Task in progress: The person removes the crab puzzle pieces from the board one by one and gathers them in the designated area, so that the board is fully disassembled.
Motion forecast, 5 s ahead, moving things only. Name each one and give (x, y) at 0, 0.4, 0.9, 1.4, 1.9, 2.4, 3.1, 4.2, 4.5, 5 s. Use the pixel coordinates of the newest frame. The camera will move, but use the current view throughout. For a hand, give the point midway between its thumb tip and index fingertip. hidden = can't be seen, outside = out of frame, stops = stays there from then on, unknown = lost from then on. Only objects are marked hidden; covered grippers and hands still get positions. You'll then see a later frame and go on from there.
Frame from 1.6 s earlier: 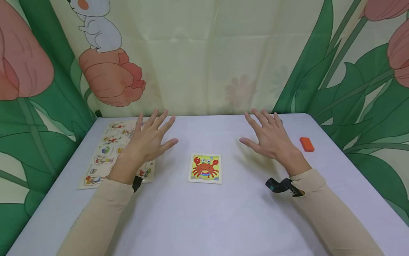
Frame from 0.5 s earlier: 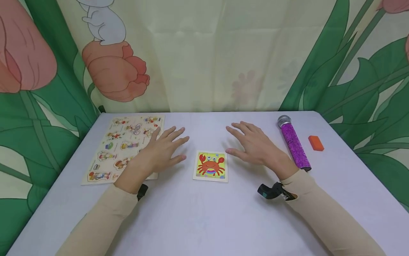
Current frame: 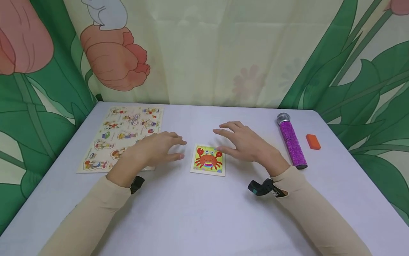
crab claw puzzle piece: (201, 151) (201, 151) (201, 151) (200, 151) (202, 152) (205, 150) (207, 148) (217, 137) (225, 134) (234, 133)
left hand: (187, 152) (192, 166) (193, 173) (193, 174) (195, 176) (196, 174) (196, 173) (200, 167) (198, 166) (196, 166)
right hand: (217, 141) (207, 148) (202, 154) (201, 155) (201, 157) (204, 155) (205, 152) (216, 139) (223, 134) (233, 134)

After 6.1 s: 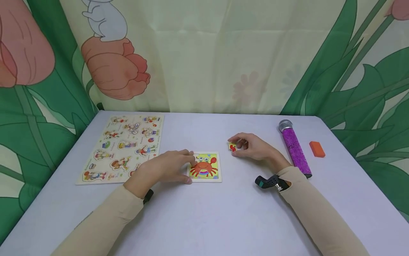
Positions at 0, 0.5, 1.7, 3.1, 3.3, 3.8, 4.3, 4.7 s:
right hand: (233, 148) (234, 146) (233, 145) (206, 156) (204, 157) (201, 161) (201, 159) (203, 156)

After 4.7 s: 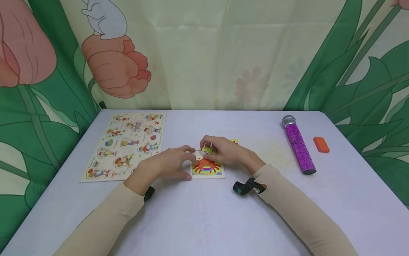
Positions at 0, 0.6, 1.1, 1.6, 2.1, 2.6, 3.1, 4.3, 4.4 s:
crab eyes puzzle piece: (208, 150) (208, 145) (216, 141) (225, 140) (233, 139) (242, 138) (246, 141) stops
right hand: (205, 153) (206, 147) (216, 144) (224, 142) (232, 141) (241, 140) (247, 143) stops

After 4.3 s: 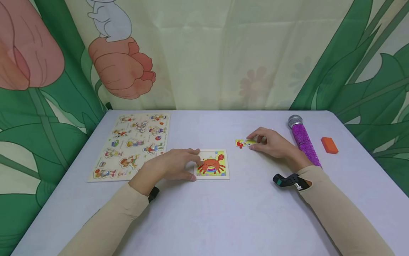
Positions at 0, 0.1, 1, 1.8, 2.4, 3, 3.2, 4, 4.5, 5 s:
crab claw puzzle piece: (221, 156) (221, 156) (221, 156) (221, 156) (221, 156) (221, 154) (222, 154) (222, 153) (224, 146) (232, 148)
right hand: (252, 144) (252, 144) (251, 141) (231, 146) (222, 151) (218, 159) (218, 159) (221, 157) (223, 150) (229, 153)

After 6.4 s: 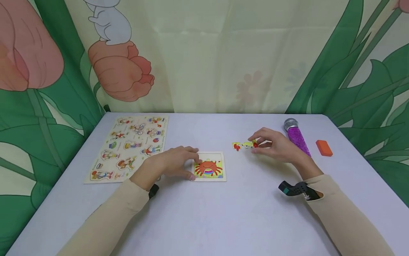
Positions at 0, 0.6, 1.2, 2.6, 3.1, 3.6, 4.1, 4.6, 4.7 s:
right hand: (253, 147) (259, 145) (261, 146) (260, 145) (261, 146) (254, 141) (240, 146) (230, 150) (228, 151)

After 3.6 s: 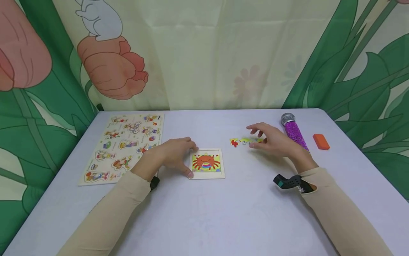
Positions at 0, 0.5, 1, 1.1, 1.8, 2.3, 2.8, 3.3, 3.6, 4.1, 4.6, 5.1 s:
right hand: (251, 137) (238, 142) (228, 146) (226, 147) (216, 154) (206, 158) (199, 164) (197, 166) (197, 165) stops

